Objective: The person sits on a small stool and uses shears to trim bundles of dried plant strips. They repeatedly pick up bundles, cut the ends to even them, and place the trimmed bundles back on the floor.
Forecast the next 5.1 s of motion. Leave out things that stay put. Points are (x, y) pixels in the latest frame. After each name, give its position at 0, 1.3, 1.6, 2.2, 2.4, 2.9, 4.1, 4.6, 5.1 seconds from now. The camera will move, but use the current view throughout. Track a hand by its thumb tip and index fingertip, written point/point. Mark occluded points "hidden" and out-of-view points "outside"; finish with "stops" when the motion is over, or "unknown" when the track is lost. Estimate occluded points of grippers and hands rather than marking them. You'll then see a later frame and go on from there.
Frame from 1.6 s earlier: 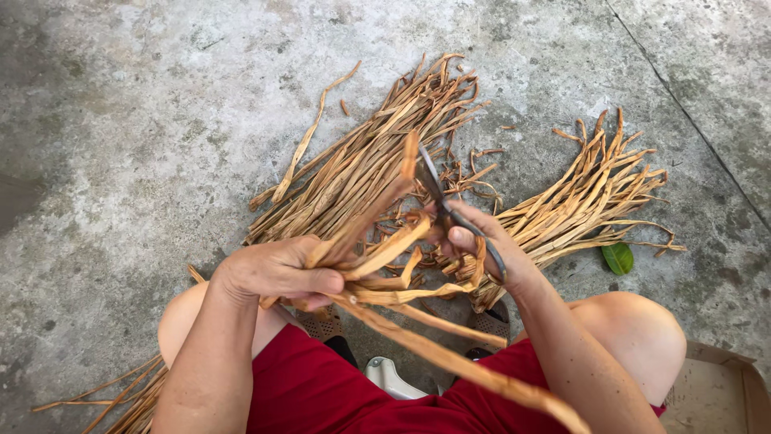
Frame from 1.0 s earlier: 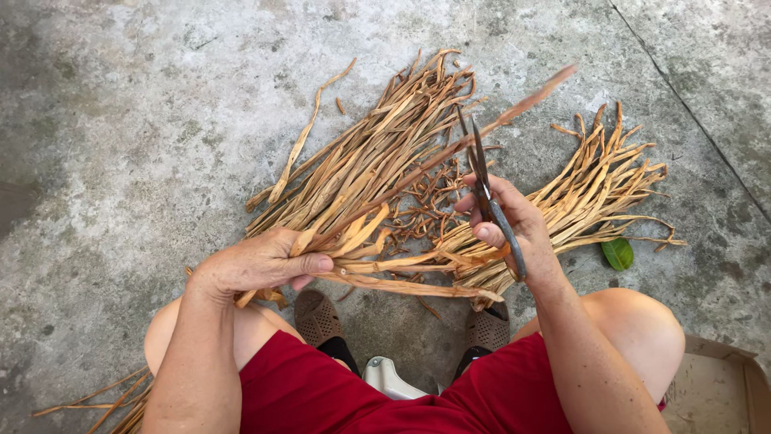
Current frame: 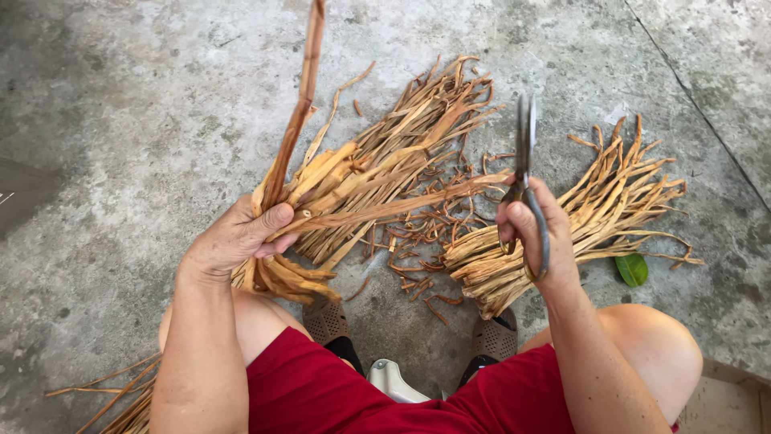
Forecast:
metal shears: (524, 187) (495, 214) (482, 220) (440, 242) (413, 256) (432, 241) (426, 243) (442, 220) (470, 209)
bundle of tan and reddish dried strips: (295, 205) (293, 197) (304, 196) (276, 202) (285, 204) (314, 213) (323, 214) (315, 203) (339, 215)
left hand: (291, 208)/(296, 227) (284, 191)/(308, 187) (299, 196)/(312, 205) (234, 199)/(296, 190) (248, 210)/(310, 202) (283, 220)/(327, 217) (294, 215)/(339, 222) (285, 201)/(347, 198) (312, 216)/(354, 215)
right hand: (510, 205)/(504, 181) (475, 235)/(474, 199) (464, 248)/(465, 203) (447, 265)/(421, 250) (425, 280)/(398, 264) (425, 268)/(410, 233) (441, 226)/(402, 226) (453, 223)/(428, 223) (466, 213)/(449, 208)

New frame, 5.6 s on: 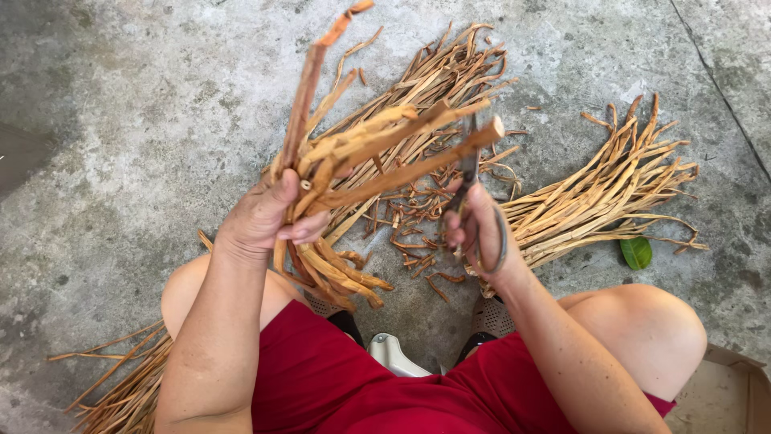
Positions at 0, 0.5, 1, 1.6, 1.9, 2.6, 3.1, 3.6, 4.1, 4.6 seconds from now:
metal shears: (470, 190) (407, 218) (487, 183) (495, 179) (500, 174) (404, 193) (400, 183) (572, 146) (683, 166) (754, 204)
bundle of tan and reddish dried strips: (316, 178) (308, 181) (281, 175) (278, 171) (271, 170) (327, 162) (370, 163) (504, 179) (555, 207) (585, 210)
left hand: (284, 176)/(346, 178) (274, 177)/(343, 181) (248, 176)/(303, 182) (241, 176)/(299, 177) (237, 173)/(296, 174) (307, 131)/(347, 142) (353, 109)/(380, 123) (484, 259)/(493, 200) (514, 292)/(518, 268) (570, 227)/(570, 207)
right hand: (478, 188)/(450, 195) (409, 213)/(392, 220) (458, 189)/(474, 167) (469, 187)/(479, 166) (479, 181)/(482, 166) (382, 231)/(388, 188) (365, 228)/(388, 167) (514, 128)/(548, 105) (643, 110)/(662, 108) unknown

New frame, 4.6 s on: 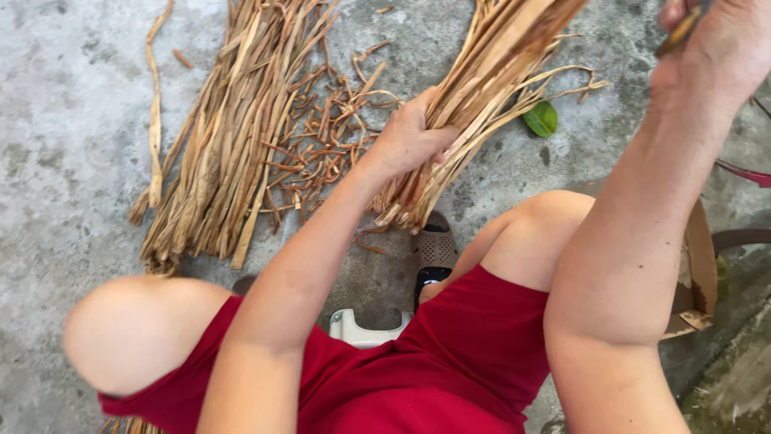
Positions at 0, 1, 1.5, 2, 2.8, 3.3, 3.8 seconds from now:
metal shears: (586, 37) (760, 55) (704, 47) (633, 59) outside outside (293, 115)
small bundle of pale dried strips: hidden hidden hidden hidden (273, 160) (169, 101) (227, 146)
left hand: (456, 130)/(451, 108) (430, 190)/(415, 136) (450, 198)/(425, 136) (398, 171)/(378, 147) (292, 215)/(282, 208) (181, 101)/(198, 93) (249, 125)/(278, 117)

